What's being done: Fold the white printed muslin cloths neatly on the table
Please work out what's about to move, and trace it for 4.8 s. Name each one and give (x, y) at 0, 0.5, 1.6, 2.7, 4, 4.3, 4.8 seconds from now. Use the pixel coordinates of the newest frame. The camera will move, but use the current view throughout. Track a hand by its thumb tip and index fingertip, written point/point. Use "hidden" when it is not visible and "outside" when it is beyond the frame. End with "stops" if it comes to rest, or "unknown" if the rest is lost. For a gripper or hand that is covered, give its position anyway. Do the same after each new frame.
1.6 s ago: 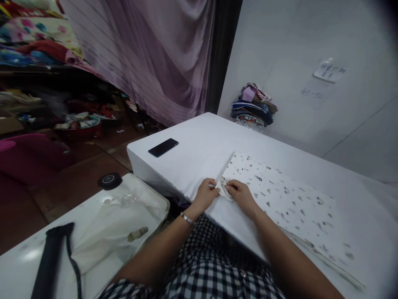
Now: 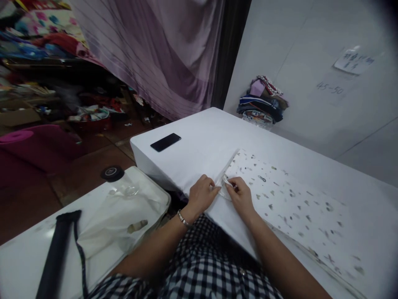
white printed muslin cloth: (290, 200) (288, 201) (288, 200) (286, 202) (284, 200) (281, 193) (261, 192)
left hand: (219, 188)/(214, 188) (220, 185)/(218, 188) (221, 174)/(220, 183) (220, 183)/(216, 184) (222, 183)/(216, 183) (221, 184)/(217, 185) (221, 187)/(218, 186)
right hand: (228, 185)/(227, 185) (226, 189)/(223, 184) (229, 183)/(230, 182) (227, 185)/(225, 182) (223, 188)/(218, 187) (239, 178)/(231, 176) (243, 152)/(236, 155)

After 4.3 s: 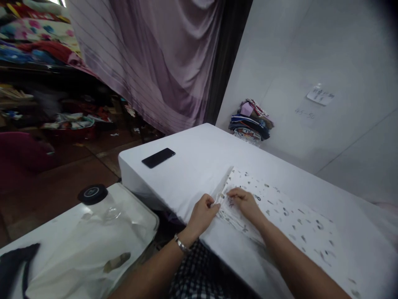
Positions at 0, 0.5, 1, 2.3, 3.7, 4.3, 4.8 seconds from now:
white printed muslin cloth: (279, 214) (258, 212) (258, 209) (261, 197) (262, 203) stops
left hand: (218, 205)/(213, 205) (218, 208)/(215, 207) (215, 208)/(213, 207) (206, 190)/(205, 186) (228, 195)/(230, 189) (232, 201)/(230, 187) (231, 200)/(229, 187)
right hand: (236, 198)/(228, 196) (238, 169)/(231, 172) (238, 169)/(234, 171) (216, 180)/(220, 170) (214, 216)/(218, 198) outside/(361, 298) (327, 252)/(330, 260)

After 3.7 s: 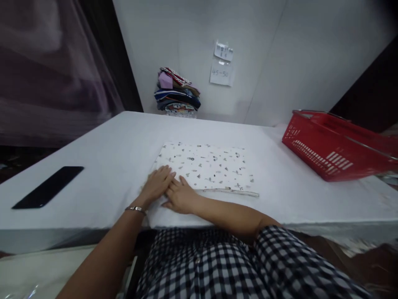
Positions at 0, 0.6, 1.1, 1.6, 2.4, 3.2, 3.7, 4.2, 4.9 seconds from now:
left hand: (171, 177)/(174, 171) (177, 180)/(173, 169) (176, 180)/(172, 170) (176, 180)/(171, 169) (176, 180)/(173, 168) (210, 176)/(208, 171) (252, 187)/(248, 186) (253, 183)/(249, 186) (253, 188)/(251, 189)
right hand: (161, 205)/(161, 187) (270, 183)/(266, 184) (248, 172)/(251, 175) (244, 147)/(243, 150) (244, 146)/(247, 145) (261, 192)/(261, 182) (259, 192)/(258, 183) (257, 191)/(257, 180) (260, 183)/(260, 178)

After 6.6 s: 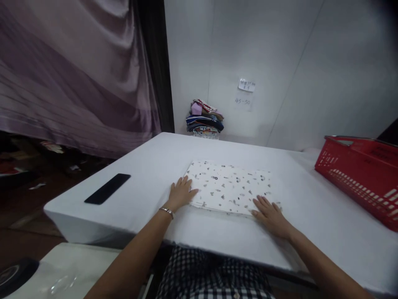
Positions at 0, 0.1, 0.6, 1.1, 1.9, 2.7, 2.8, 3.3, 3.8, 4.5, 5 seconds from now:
left hand: (197, 189)/(192, 180) (198, 185)/(192, 176) (198, 181)/(191, 174) unknown
right hand: (254, 212)/(253, 201) (250, 204)/(249, 195) unknown

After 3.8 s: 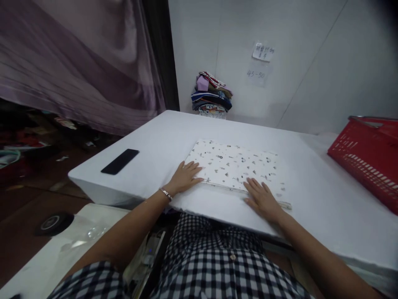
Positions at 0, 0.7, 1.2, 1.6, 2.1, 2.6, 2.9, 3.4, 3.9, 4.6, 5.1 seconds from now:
left hand: (202, 179)/(203, 169) (192, 163)/(187, 162) (197, 152)/(192, 150) (210, 148)/(207, 143) (206, 144)/(204, 140) (196, 175)/(198, 173) (199, 176)/(199, 180) (197, 179)/(198, 180) (195, 177)/(195, 180) (192, 180)/(193, 179) (193, 180)/(194, 177)
right hand: (246, 199)/(243, 184) (223, 173)/(226, 164) (221, 153)/(225, 147) (220, 154)/(224, 148) (237, 161)/(239, 154) (233, 190)/(230, 184) (230, 186)/(227, 185) stops

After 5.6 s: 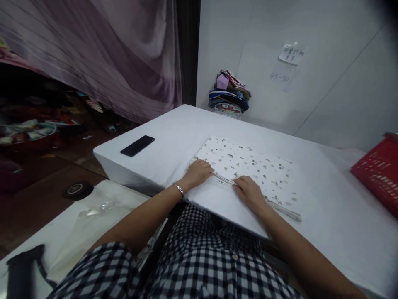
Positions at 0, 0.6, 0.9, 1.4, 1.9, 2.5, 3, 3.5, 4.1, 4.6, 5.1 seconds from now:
left hand: (214, 173)/(213, 173) (211, 174)/(213, 174) (211, 174)/(212, 173) (220, 174)/(222, 175) (219, 173)/(222, 174) (223, 178)/(223, 180) (223, 179)/(224, 179) (222, 181)/(222, 182) (223, 181)/(222, 181) (206, 178)/(206, 175) (207, 178)/(209, 168)
right hand: (236, 185)/(232, 182) (235, 186)/(231, 183) (256, 194)/(251, 188) (274, 199)/(267, 192) (271, 198)/(266, 194) (272, 200)/(266, 194) (272, 202)/(266, 198) (275, 202)/(267, 197) (243, 187)/(237, 181) (231, 183)/(228, 179) (221, 178)/(218, 174)

